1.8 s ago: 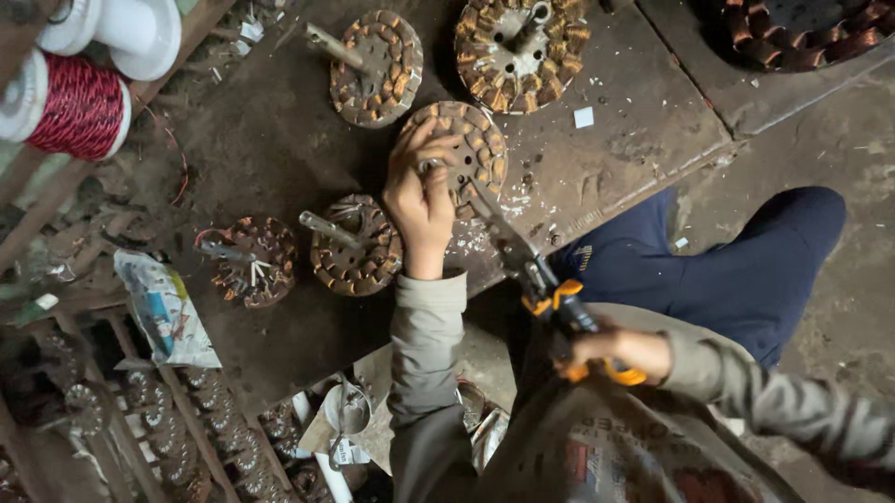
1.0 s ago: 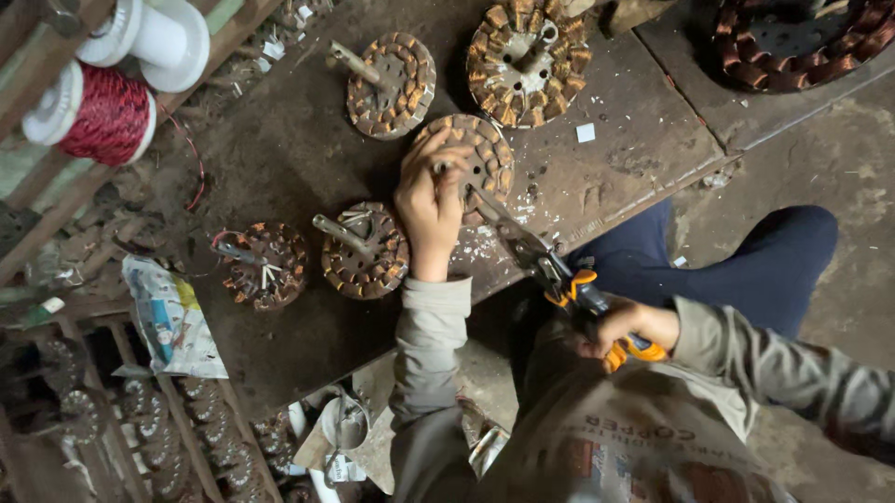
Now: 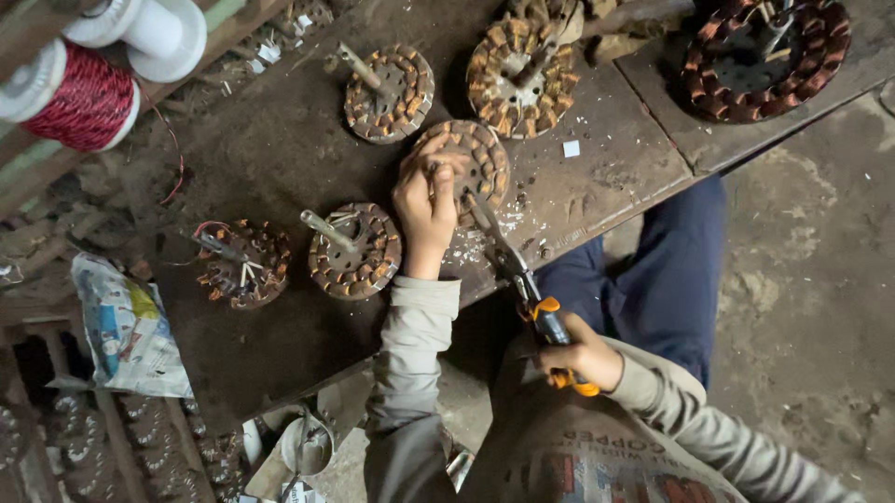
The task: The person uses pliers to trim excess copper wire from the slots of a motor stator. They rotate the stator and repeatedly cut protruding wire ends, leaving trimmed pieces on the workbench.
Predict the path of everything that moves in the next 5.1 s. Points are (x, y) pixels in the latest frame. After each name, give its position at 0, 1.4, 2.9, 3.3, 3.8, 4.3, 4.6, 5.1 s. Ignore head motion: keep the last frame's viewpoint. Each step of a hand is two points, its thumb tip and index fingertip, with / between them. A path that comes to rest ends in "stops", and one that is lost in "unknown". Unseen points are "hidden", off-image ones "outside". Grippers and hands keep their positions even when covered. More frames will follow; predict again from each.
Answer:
metal snips with orange and black handles: (527, 292) (527, 286) (526, 284) (515, 282) (570, 275) (610, 247) (621, 245) (640, 239)
round copper-wound motor stator with shaft: (460, 170) (470, 176) (445, 180) (445, 180) (445, 180) (445, 180) (432, 172) (445, 178)
left hand: (441, 163)/(454, 168) (436, 179)/(459, 181) (548, 240)/(538, 222) (570, 288)/(556, 259) (614, 267)/(599, 252) (416, 191)/(394, 168) (449, 184)/(439, 170) (453, 191)/(448, 180)
right hand: (544, 360)/(537, 337) (554, 356)/(534, 333) (540, 360)/(546, 286) (553, 337)/(555, 268) (579, 320)/(585, 276) (632, 295)/(639, 258) (652, 288)/(651, 262) (686, 281)/(700, 271)

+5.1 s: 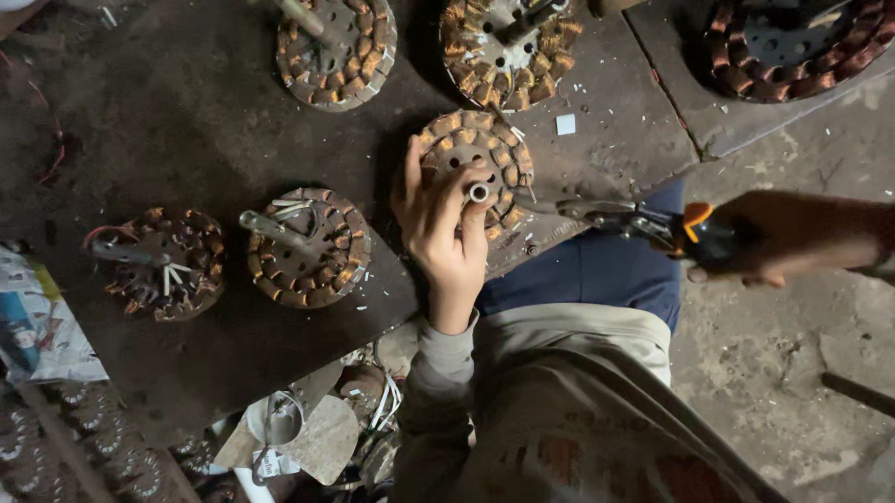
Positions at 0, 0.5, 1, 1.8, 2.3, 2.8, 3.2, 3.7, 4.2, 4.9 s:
metal snips with orange and black handles: (657, 228) (650, 220) (643, 236) (650, 251) (633, 225) (638, 236) (632, 227) (624, 242) (643, 265) (733, 261)
round copper-wound motor stator with shaft: (473, 172) (471, 158) (474, 135) (472, 144) (462, 137) (471, 148) (466, 151) (467, 138) (469, 150) (474, 152)
left hand: (482, 189)/(472, 169) (475, 178)/(473, 165) (475, 161)/(475, 159) (464, 171)/(468, 173) (463, 169)/(467, 167) (472, 177)/(468, 171) (474, 185)/(481, 179) (476, 179)/(477, 181) (473, 175)/(472, 167) (484, 182)/(483, 161)
right hand: (703, 284)/(713, 269) (680, 258)/(673, 238) (679, 279)/(667, 264) (699, 282)/(688, 266) (693, 247)/(678, 230) (690, 269)/(671, 246) (657, 269)/(659, 239) (661, 255)/(634, 220) (681, 291)/(648, 246) (758, 320)/(734, 291)

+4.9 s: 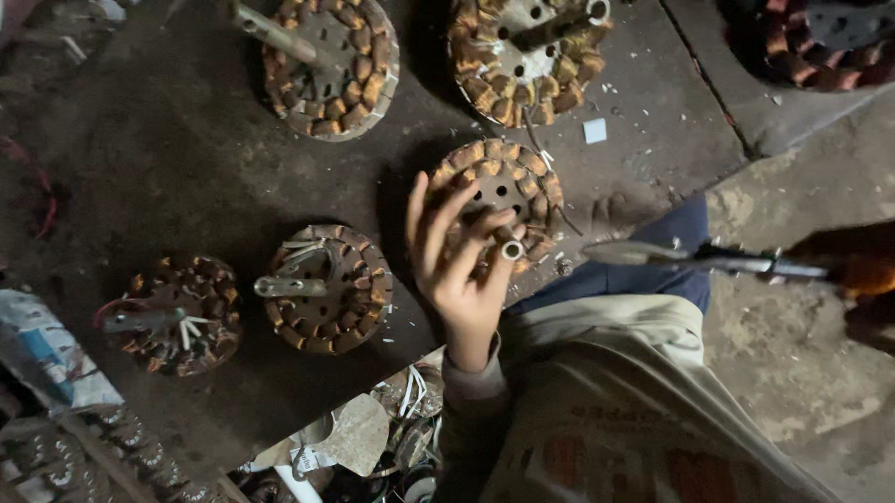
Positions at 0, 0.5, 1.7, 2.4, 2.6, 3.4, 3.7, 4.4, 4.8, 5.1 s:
metal snips with orange and black handles: (762, 265) (728, 227) (653, 217) (638, 231) (620, 217) (619, 219) (609, 224) (617, 233) (628, 245) (638, 240)
round copper-wound motor stator with shaft: (494, 204) (488, 206) (485, 218) (520, 231) (528, 239) (523, 247) (521, 257) (534, 256) (554, 246) (537, 242)
left hand: (506, 234)/(504, 213) (493, 230)/(506, 217) (528, 283)/(497, 237) (532, 248)/(484, 198) (520, 255)/(502, 214) (522, 266)/(502, 208) (515, 267)/(497, 208) (520, 255)/(538, 205) (541, 239)/(609, 206) (519, 231)/(581, 194)
right hand: (782, 332)/(758, 295) (804, 284)/(757, 247) (699, 261)/(676, 209) (682, 265)/(678, 186) (665, 247)/(683, 183) (655, 254)/(683, 205) (645, 255)/(675, 215) (639, 275)/(650, 231) (650, 303)/(645, 289) (669, 290)/(668, 284)

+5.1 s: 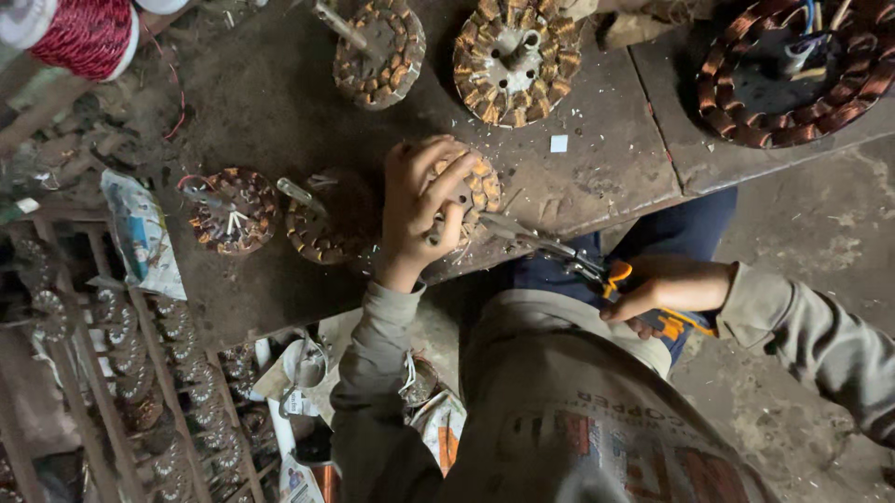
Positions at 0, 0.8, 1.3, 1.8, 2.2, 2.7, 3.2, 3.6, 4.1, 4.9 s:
metal snips with orange and black handles: (587, 267) (580, 235) (566, 225) (569, 247) (581, 274) (591, 262) (591, 248) (555, 277) (613, 300) (583, 275)
round copper-wound motor stator with shaft: (450, 193) (439, 183) (441, 166) (447, 195) (444, 191) (452, 198) (459, 190) (472, 213) (462, 189) (461, 191)
left hand: (447, 192)/(469, 152) (432, 180)/(451, 142) (432, 166)/(457, 139) (440, 186)/(467, 168) (439, 184)/(473, 167) (465, 206)/(508, 194) (474, 209)/(500, 185) (466, 182)/(489, 145) (461, 168)/(451, 131) (463, 188)/(483, 157)
right hand: (608, 314)/(617, 318) (618, 267)/(617, 228) (591, 269)/(608, 233) (599, 270)/(626, 236) (604, 315)/(617, 283) (617, 316)/(620, 302) (633, 287)/(629, 249) (606, 291)/(618, 266) (634, 348)/(630, 303) (614, 305)/(619, 274)

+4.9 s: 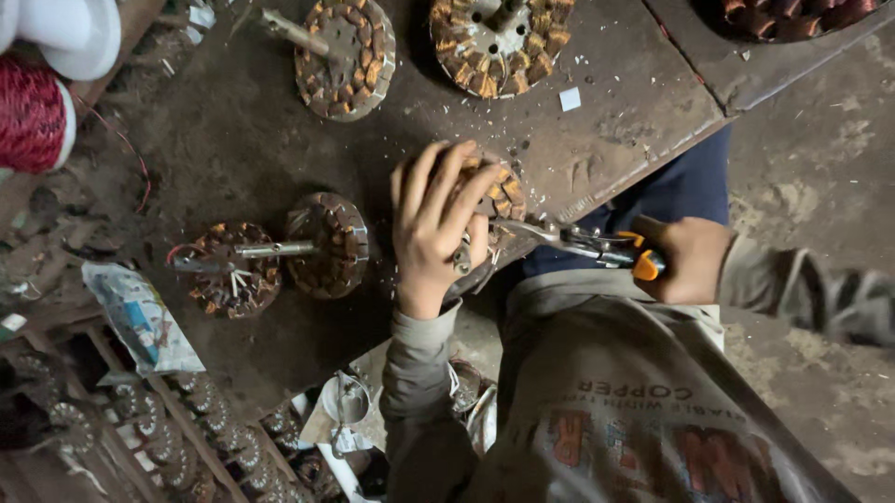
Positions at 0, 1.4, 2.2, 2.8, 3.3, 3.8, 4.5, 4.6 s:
metal snips with orange and black handles: (604, 249) (623, 244) (587, 224) (589, 238) (601, 246) (617, 246) (585, 230) (582, 227)
round copper-wound motor stator with shaft: (468, 207) (455, 199) (444, 197) (455, 212) (444, 194) (454, 193) (441, 200) (439, 173)
left hand: (469, 201)/(486, 163) (453, 199)/(453, 155) (425, 201)/(420, 151) (444, 218)/(435, 176) (425, 195)/(398, 144) (446, 198)/(461, 160) (450, 200)/(466, 171) (443, 187)/(464, 156)
right hand: (646, 273)/(641, 238) (643, 298)/(651, 278) (631, 253)/(625, 195) (628, 267)/(628, 208) (635, 285)/(638, 239) (672, 296)/(657, 267) (621, 258)/(620, 200) (623, 267)/(629, 221)

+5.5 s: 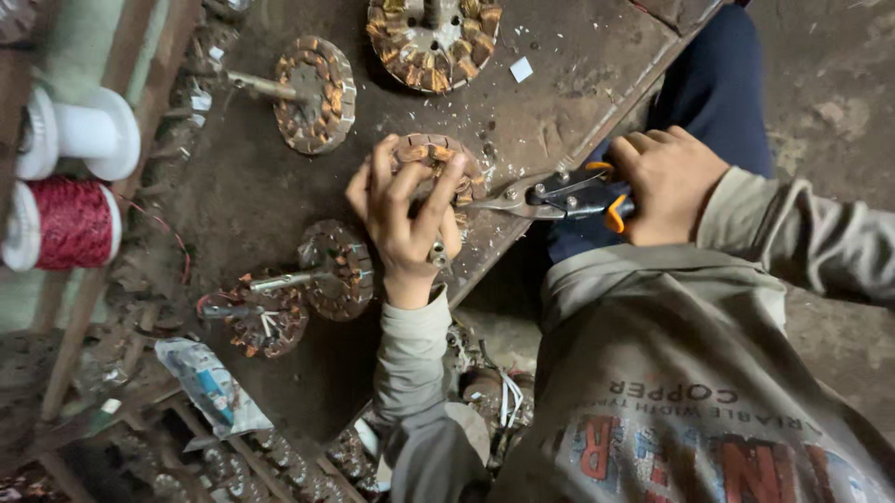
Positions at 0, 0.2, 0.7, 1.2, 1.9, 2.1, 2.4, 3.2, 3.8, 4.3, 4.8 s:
metal snips with orange and black handles: (573, 196) (573, 196) (582, 202) (543, 300) (585, 229) (568, 241) (562, 245) (533, 255) (519, 270) (527, 267) (522, 275)
round copper-wound motor stator with shaft: (434, 186) (437, 200) (427, 188) (376, 211) stops
left hand: (446, 181)/(462, 154) (441, 202)/(460, 178) (413, 188)/(393, 150) (603, 310)/(569, 266) (542, 293)/(512, 263) (408, 263)/(410, 238) (409, 236)/(412, 224) (416, 246)/(406, 229) (541, 286)/(568, 276) (546, 284)/(564, 275) (535, 303)/(563, 286)
right hand: (618, 213)/(626, 165) (630, 212)/(625, 149) (613, 233)/(619, 190) (585, 302)/(556, 267) (591, 292)/(592, 270) (598, 302)/(607, 281) (598, 305)/(612, 297) (582, 293)/(589, 315) (567, 276)/(560, 320) (574, 277)/(569, 301) (574, 286)/(563, 301)

